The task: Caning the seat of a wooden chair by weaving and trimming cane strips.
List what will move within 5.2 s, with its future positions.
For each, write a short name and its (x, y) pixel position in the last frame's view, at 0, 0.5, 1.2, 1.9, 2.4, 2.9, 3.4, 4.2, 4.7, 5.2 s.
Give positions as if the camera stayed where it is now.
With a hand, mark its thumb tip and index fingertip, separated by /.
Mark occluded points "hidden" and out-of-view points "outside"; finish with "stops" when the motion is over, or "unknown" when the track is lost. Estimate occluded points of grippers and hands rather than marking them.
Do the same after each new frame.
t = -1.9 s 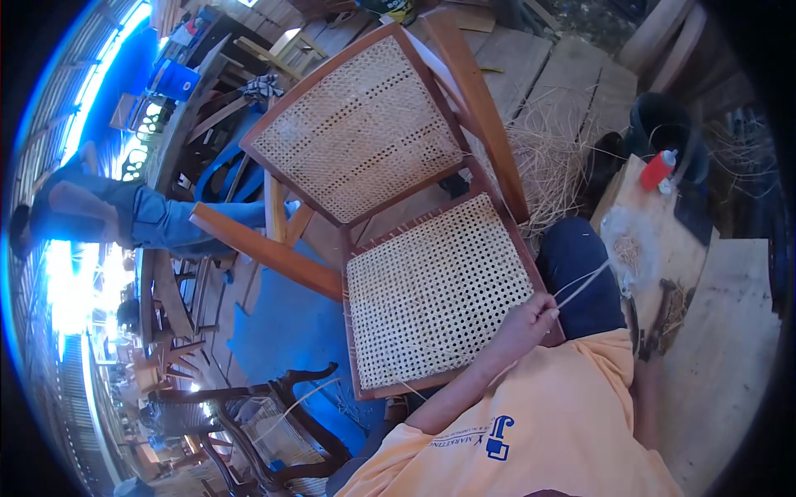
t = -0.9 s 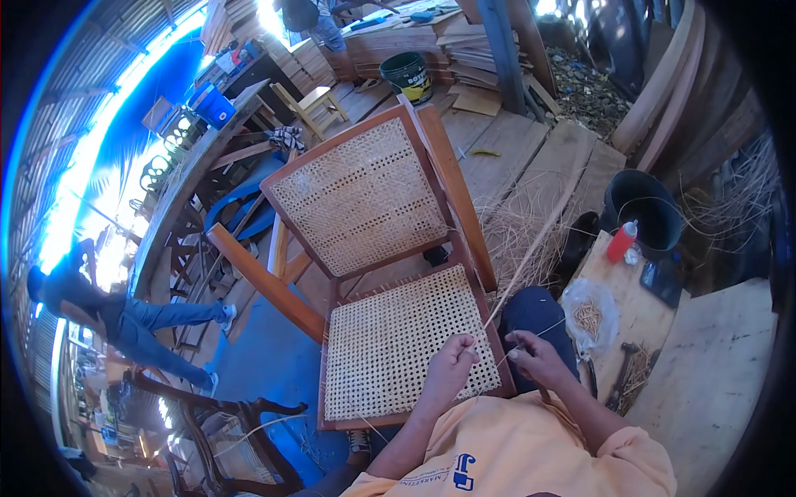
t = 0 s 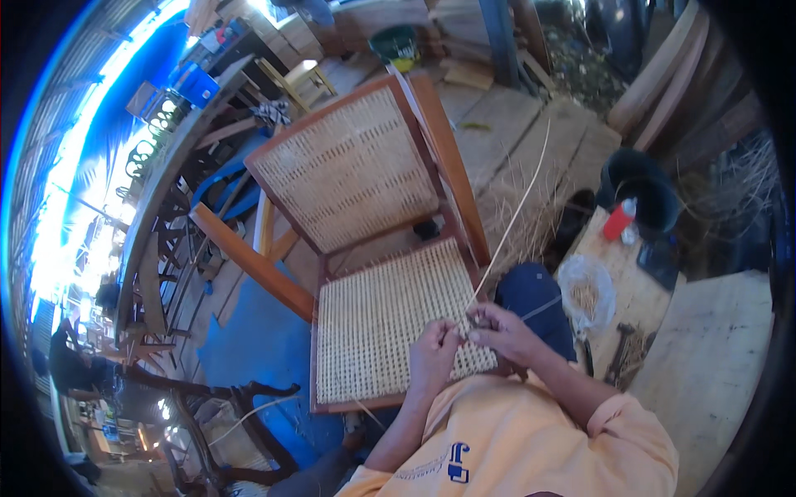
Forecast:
pale cane strips: (480, 288) (486, 298) (488, 296) (439, 286) (501, 271) (502, 285) (470, 277) (472, 291) (453, 303) (459, 294)
wooden-handled knife: (483, 327) (485, 354) (535, 322) (576, 266) (546, 271) (526, 269) (600, 239) (523, 303) (500, 334) (485, 344)
left hand: (455, 328)/(454, 326) (457, 336)/(458, 337) (419, 369)/(420, 369) (406, 341)/(408, 343) (444, 334)/(440, 326) (489, 305)/(485, 302) (426, 315)/(424, 314) (430, 339)/(431, 346) stops
right hand: (471, 328)/(465, 318) (465, 340)/(466, 336) (499, 287)/(496, 288) (559, 226)/(554, 226) (534, 235)/(532, 238) (515, 257)/(518, 254) (583, 202)/(586, 197) (502, 256)/(495, 269) (464, 308)/(462, 313) (451, 314)/(451, 322)

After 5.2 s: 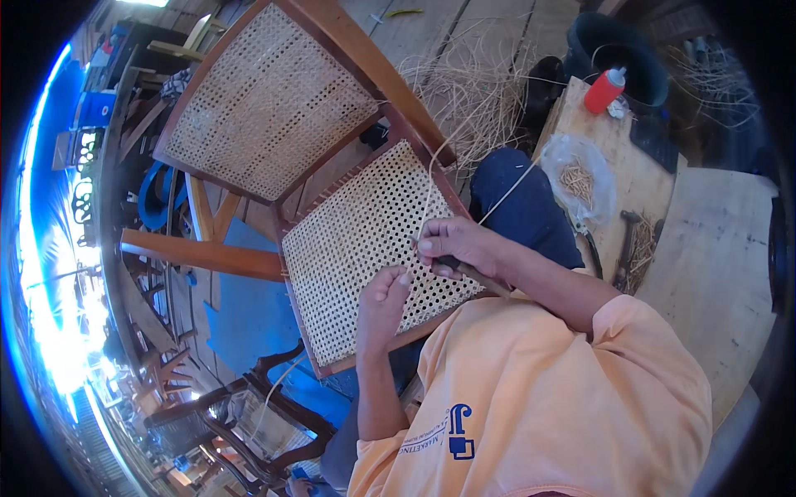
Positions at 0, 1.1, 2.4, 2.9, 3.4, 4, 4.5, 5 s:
pale cane strips: (425, 214) (452, 154) (442, 179) (500, 235) (499, 276) (459, 185) (424, 183) (430, 202)
wooden-handled knife: (470, 271) (493, 211) (585, 152) (563, 257) (560, 255) (493, 210) (539, 204) (472, 256)
left hand: (404, 275)/(409, 278) (432, 185)/(431, 185) (431, 209)/(430, 211) (471, 255)/(466, 251) (450, 268)/(447, 267) (437, 219)/(440, 224) (402, 224)/(406, 228) (411, 231)/(413, 232)
right hand: (421, 245)/(424, 251) (448, 163)/(448, 169) (560, 97)/(554, 106) (532, 213)/(533, 221) (527, 212)/(528, 218) (473, 147)/(473, 155) (503, 153)/(497, 153) (421, 223)/(424, 229)

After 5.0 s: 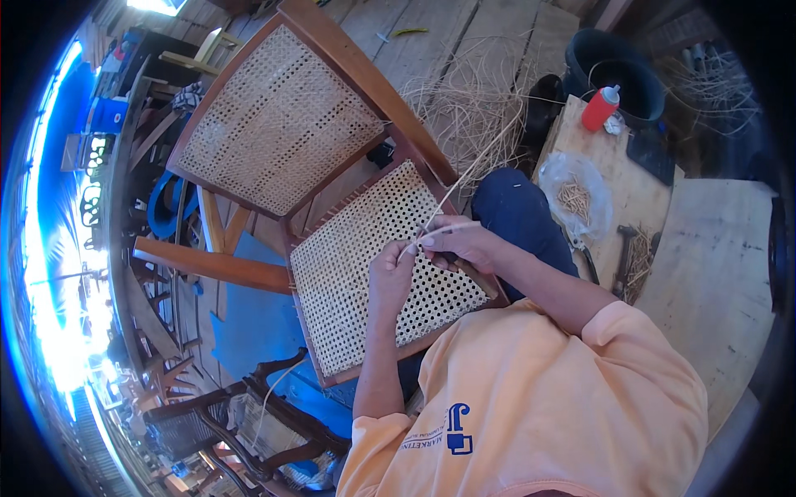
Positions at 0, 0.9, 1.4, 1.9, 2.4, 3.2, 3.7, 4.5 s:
pale cane strips: (432, 220) (452, 182) (452, 189) (444, 219) (450, 199) (492, 218) (480, 185) (464, 231)
wooden-handled knife: (470, 271) (516, 199) (487, 249) (544, 199) (606, 327) hidden hidden hidden
left hand: (413, 247)/(415, 249) (333, 283)/(328, 276) (434, 221)/(436, 222) (380, 290)/(383, 291) (418, 245)/(420, 243) (447, 239)/(448, 242) (476, 210)/(481, 215) (409, 225)/(429, 218)
right hand: (422, 240)/(425, 245) (483, 150)/(486, 159) (443, 206)/(447, 211) (511, 143)/(517, 153) (605, 261)/(605, 267) (515, 140)/(508, 141) (493, 169)/(484, 161) (559, 175)/(553, 175)

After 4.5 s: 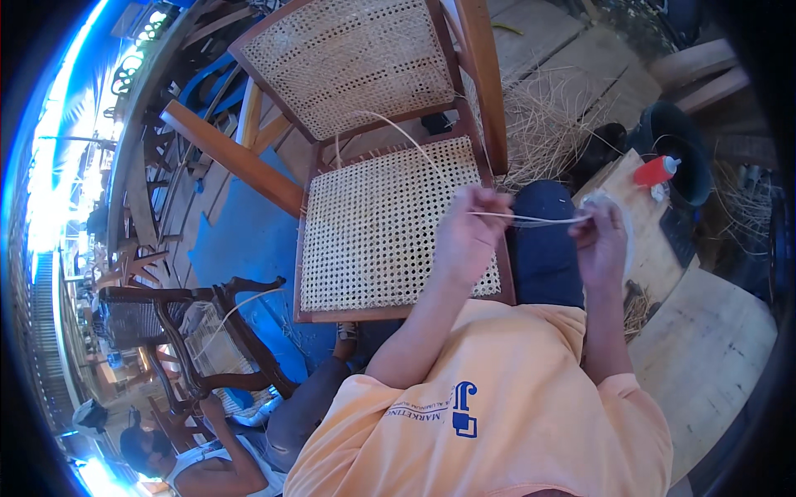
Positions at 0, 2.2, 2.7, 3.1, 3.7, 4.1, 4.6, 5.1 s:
pale cane strips: (510, 216) (407, 152) (410, 123) (465, 139) (495, 171) (490, 180) (490, 153) (289, 136)
black-handled metal shears: hidden hidden (585, 296) (605, 297) (571, 265) (526, 220) (530, 206) (541, 257)
left hand: (465, 188)/(485, 190) (381, 99)/(395, 103) (406, 138)/(412, 145) (460, 141)/(463, 157) (491, 175)/(499, 178) (485, 186)/(487, 182) (476, 159)/(480, 155) (210, 95)/(212, 94)
right hand: (608, 208)/(603, 205) (581, 198)/(578, 195) (587, 299)/(595, 297) (598, 307)/(604, 300) (561, 277)/(558, 267) (526, 226)/(516, 251) (525, 213)/(511, 237) (538, 271)/(534, 264)

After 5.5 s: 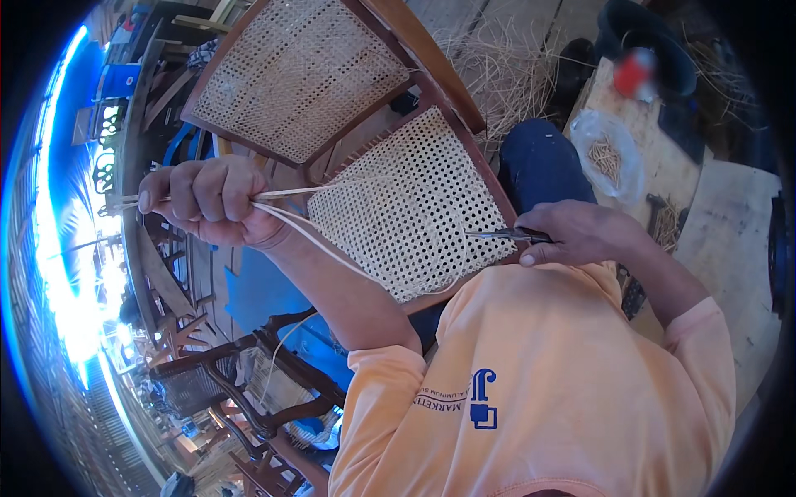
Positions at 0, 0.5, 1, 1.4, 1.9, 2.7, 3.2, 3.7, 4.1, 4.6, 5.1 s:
pale cane strips: (264, 201) (306, 199) (468, 125) (509, 163) (517, 165) (536, 157) (555, 179) (519, 168) (546, 179) (540, 180) (531, 181)
black-handled metal shears: (520, 235) (502, 231) (585, 193) (565, 187) (560, 179) (575, 171) (579, 157) (559, 243) (560, 239) (560, 239) (575, 230)
left hand: (147, 211)/(146, 212) (135, 198)/(131, 218) (458, 136)/(458, 141) (502, 168)/(508, 166) (504, 170)/(515, 166) (529, 157)/(532, 161) (551, 182)/(552, 191) (506, 182)/(505, 197) (532, 194)/(529, 202) (526, 193)/(524, 198) (516, 188)/(513, 199)
right hand: (525, 258)/(527, 235) (501, 253)/(513, 239) (580, 214)/(586, 207) (567, 208)/(572, 188) (556, 198)/(567, 180) (574, 192)/(581, 184) (569, 175)/(569, 178) (569, 251)/(577, 220) (570, 170)/(566, 169) (563, 176)/(557, 178) (574, 262)/(592, 226)

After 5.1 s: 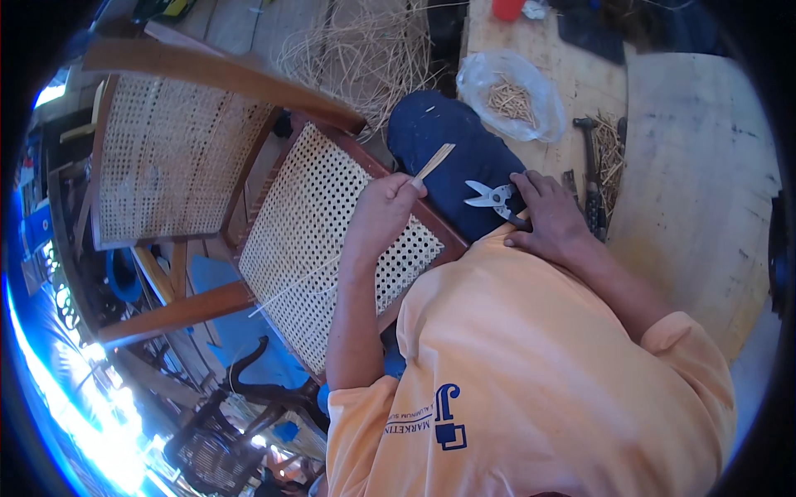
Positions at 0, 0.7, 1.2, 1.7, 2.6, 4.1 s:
pale cane strips: (430, 165) (489, 108) (488, 111) (494, 109) (497, 130) (485, 108)
black-handled metal shears: (500, 198) (536, 147) (526, 135) (527, 128) (531, 120) (533, 144)
left hand: (415, 183)/(418, 192) (483, 111)/(485, 117) (486, 114)/(490, 117) (492, 111)/(493, 114) (491, 130)/(479, 136) (467, 111)/(464, 119)
right hand: (512, 228)/(520, 183) (525, 156)/(537, 160) (514, 146)/(527, 147) (517, 137)/(527, 144) (519, 133)/(526, 148) (525, 153)/(537, 156)

